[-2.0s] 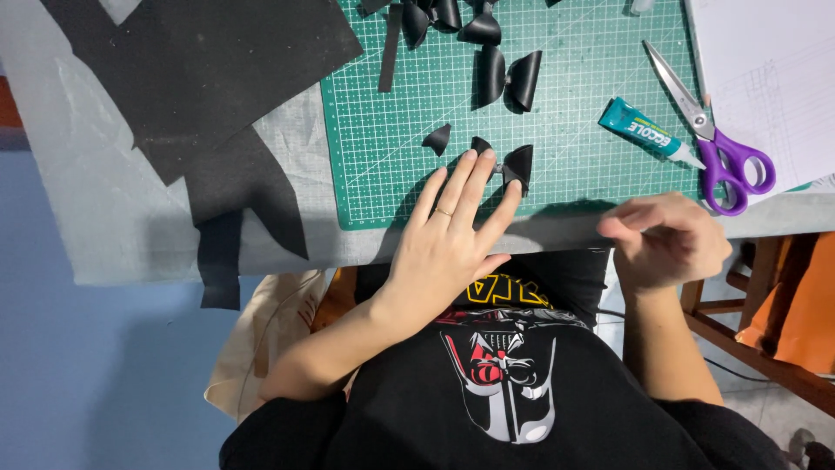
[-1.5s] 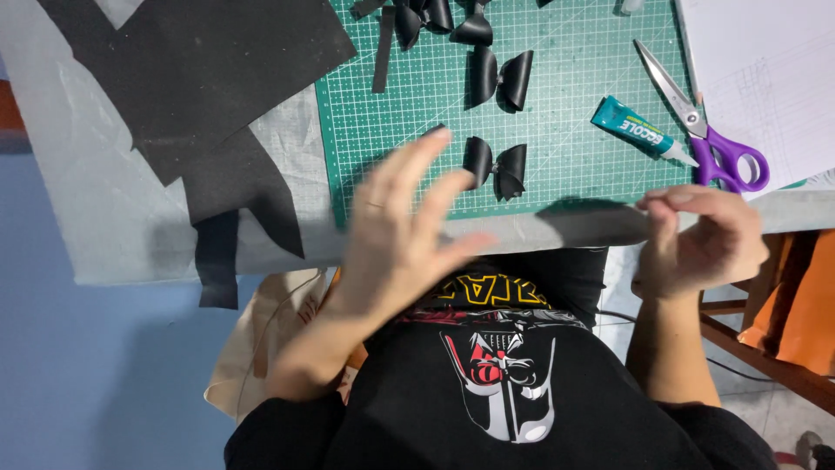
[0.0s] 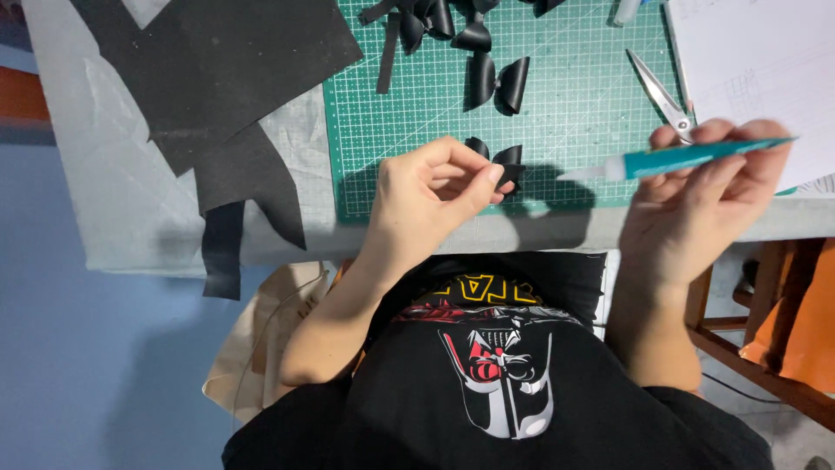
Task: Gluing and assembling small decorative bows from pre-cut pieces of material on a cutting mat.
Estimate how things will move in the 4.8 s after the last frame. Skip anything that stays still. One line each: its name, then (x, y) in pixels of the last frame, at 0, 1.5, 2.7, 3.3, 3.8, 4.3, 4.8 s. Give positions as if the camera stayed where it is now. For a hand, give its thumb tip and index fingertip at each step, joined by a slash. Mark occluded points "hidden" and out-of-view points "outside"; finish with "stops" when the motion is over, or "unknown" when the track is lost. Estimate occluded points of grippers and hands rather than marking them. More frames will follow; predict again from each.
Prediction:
teal glue tube: (678, 159) (624, 235) (692, 163) (615, 139) stops
small black material piece: hidden (524, 186) (521, 180) (527, 194) (517, 171) (506, 138) (475, 143)
left hand: (499, 182)/(493, 176) (514, 197)/(507, 194) (508, 189)/(501, 187) (512, 183)/(526, 192) (503, 161)/(513, 155) (492, 140)/(498, 134) (474, 166)/(468, 173)
right hand: (730, 147)/(748, 121) (654, 254)/(695, 248) (734, 137)/(757, 116) (528, 189)/(532, 164) (527, 163)/(535, 158) (526, 147)/(533, 138) (505, 162)/(507, 160)

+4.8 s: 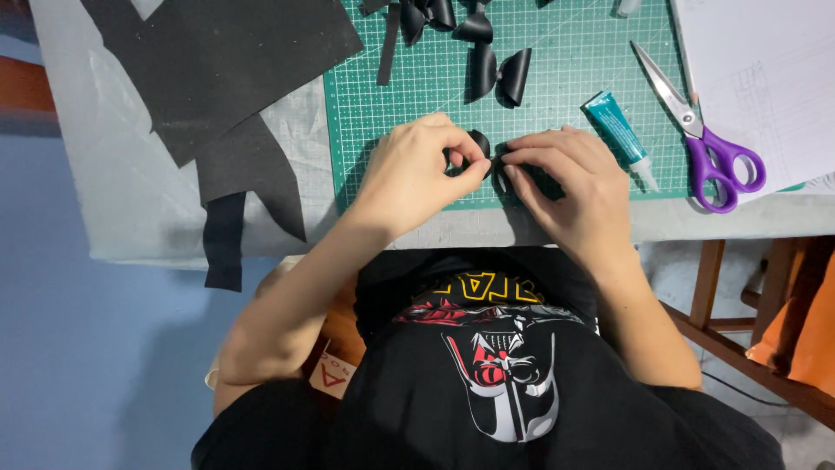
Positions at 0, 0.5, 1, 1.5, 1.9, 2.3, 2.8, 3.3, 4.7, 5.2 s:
left hand: (477, 166)/(471, 173) (468, 164)/(463, 171) (469, 165)/(461, 172) (467, 162)/(459, 171) (467, 162)/(459, 171) (470, 163)/(462, 172) (471, 187)/(483, 163) (472, 196)/(486, 163) (473, 200)/(489, 167) (474, 203)/(488, 170)
right hand: (508, 162)/(511, 159) (507, 162)/(509, 159) (505, 161)/(507, 161) (505, 161)/(509, 161) (505, 162)/(508, 159) (509, 163)/(492, 164) (509, 167)/(494, 159) (507, 232)/(525, 197) (493, 238)/(516, 199) (493, 240)/(516, 202)

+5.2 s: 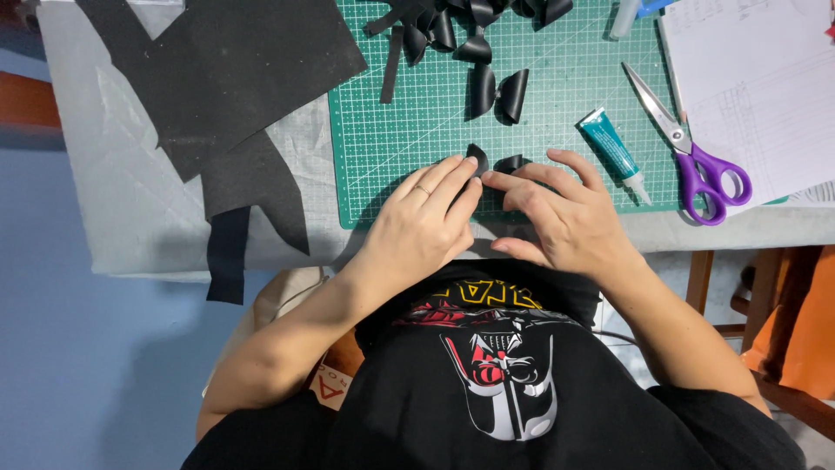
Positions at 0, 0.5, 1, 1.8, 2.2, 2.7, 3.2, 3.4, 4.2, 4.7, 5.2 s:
teal glue tube: (612, 154) (612, 154) (612, 154) (612, 154) (612, 154) (612, 154) (596, 128) (629, 120) (535, 147) (528, 153) (528, 155)
left hand: (466, 206)/(478, 173) (466, 208)/(478, 175) (466, 206)/(479, 175) (478, 214)/(481, 170) (467, 200)/(458, 201) (532, 242)/(493, 175) (531, 242)/(499, 175) stops
right hand: (485, 241)/(507, 204) (487, 246)/(507, 203) (540, 216)/(569, 190) (564, 167)/(570, 156) (556, 162)/(562, 154) (608, 138)/(614, 120) (608, 132)/(618, 111) (663, 121)/(690, 93) (582, 145)/(592, 145) (572, 158)/(585, 156) (573, 163)/(588, 158)

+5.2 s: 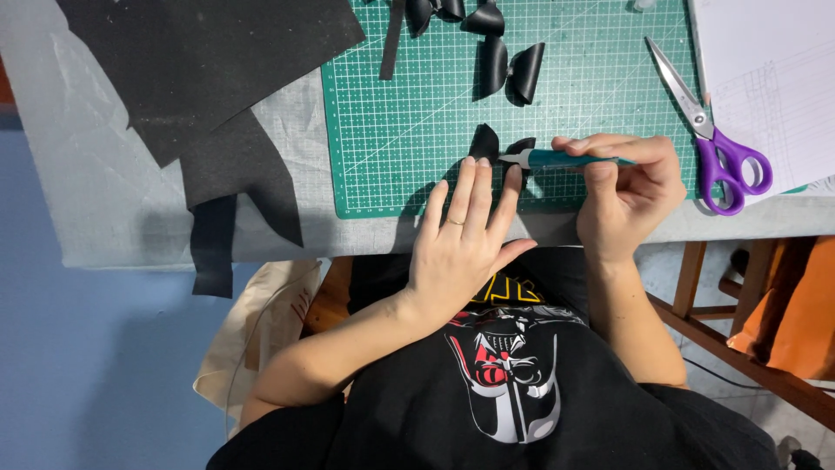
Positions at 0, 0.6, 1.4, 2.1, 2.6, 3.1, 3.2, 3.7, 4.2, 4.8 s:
teal glue tube: (564, 159) (560, 162) (560, 165) (577, 162) (629, 133) (640, 125) stops
black looped bow piece: hidden hidden hidden hidden hidden hidden hidden outside (558, 112) (518, 153)
left hand: (535, 236)/(514, 170) (533, 235)/(509, 174) (532, 234)/(512, 169) (534, 236)/(514, 169) (529, 238)/(522, 176) (524, 237)/(497, 177) (500, 219)/(475, 169) (529, 90)/(515, 19) (546, 110)/(534, 106) (499, 147)/(489, 156)
right hand: (596, 161)/(611, 154) (585, 163)/(603, 157) (586, 169)/(602, 161) (618, 148)/(631, 150) (612, 106)/(627, 74) unknown

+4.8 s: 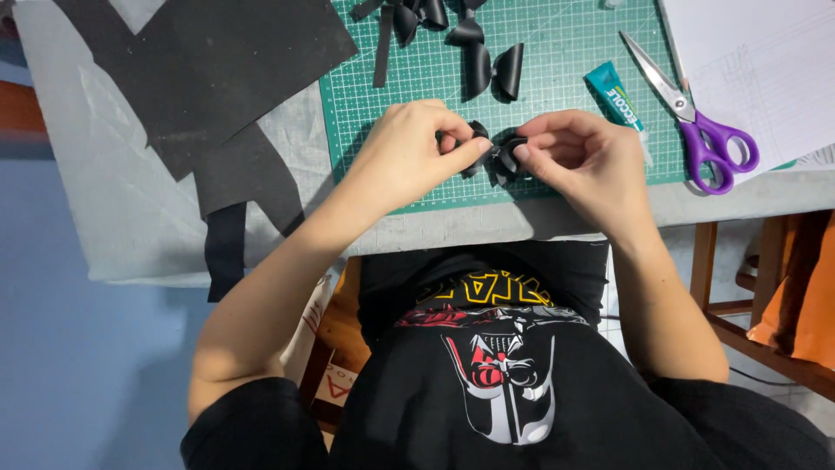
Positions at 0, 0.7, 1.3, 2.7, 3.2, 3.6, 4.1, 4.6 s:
left hand: (474, 143)/(468, 153) (473, 151)/(461, 160) (471, 150)/(454, 158) (492, 204)/(494, 156) (499, 210)/(496, 153) (500, 212)/(499, 155) (507, 215)/(494, 156) (508, 216)/(495, 158)
right hand: (514, 153)/(527, 131) (513, 157)/(522, 146) (510, 163)/(517, 147) (534, 193)/(507, 153) (535, 189)/(514, 156) (539, 196)/(514, 157) (472, 80)/(462, 58) (374, 60)/(389, 53)

